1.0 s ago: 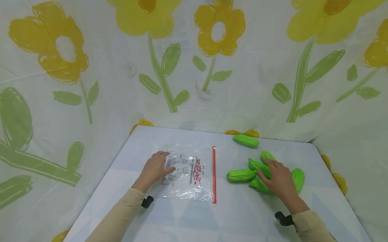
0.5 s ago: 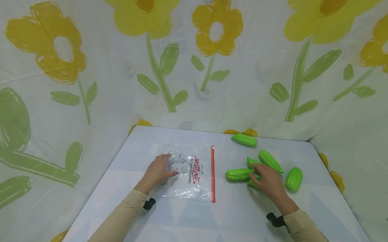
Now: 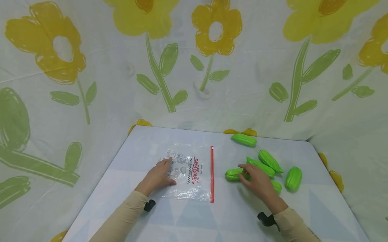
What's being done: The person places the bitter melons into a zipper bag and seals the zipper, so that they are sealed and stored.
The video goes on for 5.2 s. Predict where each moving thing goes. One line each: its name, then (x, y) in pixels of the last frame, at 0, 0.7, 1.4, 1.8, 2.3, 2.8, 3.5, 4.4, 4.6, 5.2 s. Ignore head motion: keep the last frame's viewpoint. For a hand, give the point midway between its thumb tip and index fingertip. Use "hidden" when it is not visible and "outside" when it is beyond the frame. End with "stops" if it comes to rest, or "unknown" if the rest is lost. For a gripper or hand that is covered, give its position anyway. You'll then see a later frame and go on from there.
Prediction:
clear zipper bag with red seal: (182, 172) (176, 174) stops
left hand: (172, 171) (168, 172) (188, 170) (195, 172) (199, 174) (201, 174) (205, 169) (203, 168) (203, 169) (200, 170)
right hand: (238, 172) (226, 174) (213, 177) (210, 175) (210, 172) (208, 170) (211, 168) (204, 171) stops

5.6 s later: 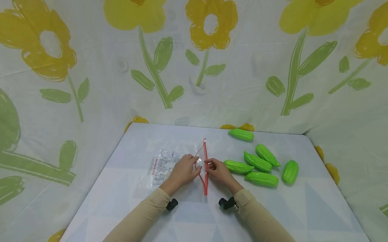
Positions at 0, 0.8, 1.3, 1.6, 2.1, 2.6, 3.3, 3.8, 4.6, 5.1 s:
left hand: (199, 163) (193, 154) (195, 157) (197, 158) (196, 161) (198, 161) (199, 162) (196, 157) (197, 159) (198, 160)

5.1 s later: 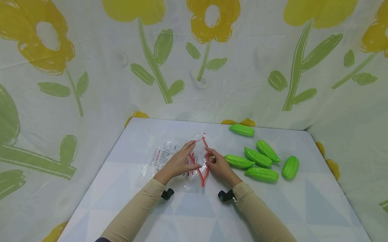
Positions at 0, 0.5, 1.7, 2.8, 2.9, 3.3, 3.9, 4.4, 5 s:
right hand: (204, 156) (204, 156) (203, 156) (210, 159) (212, 159) (221, 157) (233, 158) (237, 162) (234, 160)

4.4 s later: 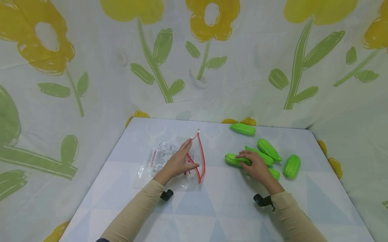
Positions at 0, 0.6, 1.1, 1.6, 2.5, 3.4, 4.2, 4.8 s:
green bitter melon: (238, 161) (236, 159) (231, 161) (226, 159) (225, 159) (222, 158) (213, 157) (209, 157)
right hand: (238, 162) (234, 160) (228, 159) (224, 157) (223, 158) (220, 158) (211, 159) (209, 159)

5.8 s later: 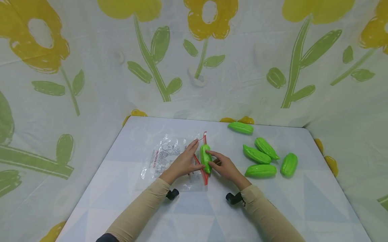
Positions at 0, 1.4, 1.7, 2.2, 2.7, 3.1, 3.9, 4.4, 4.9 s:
right hand: (205, 158) (203, 159) (205, 158) (211, 158) (221, 155) (230, 156) (247, 164) (259, 169) (259, 171)

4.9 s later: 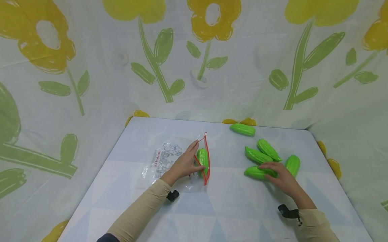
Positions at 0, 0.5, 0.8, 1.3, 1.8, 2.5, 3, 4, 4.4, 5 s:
green bitter melon: (260, 173) (253, 170) (246, 166) (236, 162) (235, 162) (233, 162) (233, 162) (228, 161) (224, 163) (219, 164)
right hand: (261, 173) (251, 169) (243, 163) (234, 159) (233, 159) (233, 161) (232, 161) (229, 161) (226, 162) (220, 164)

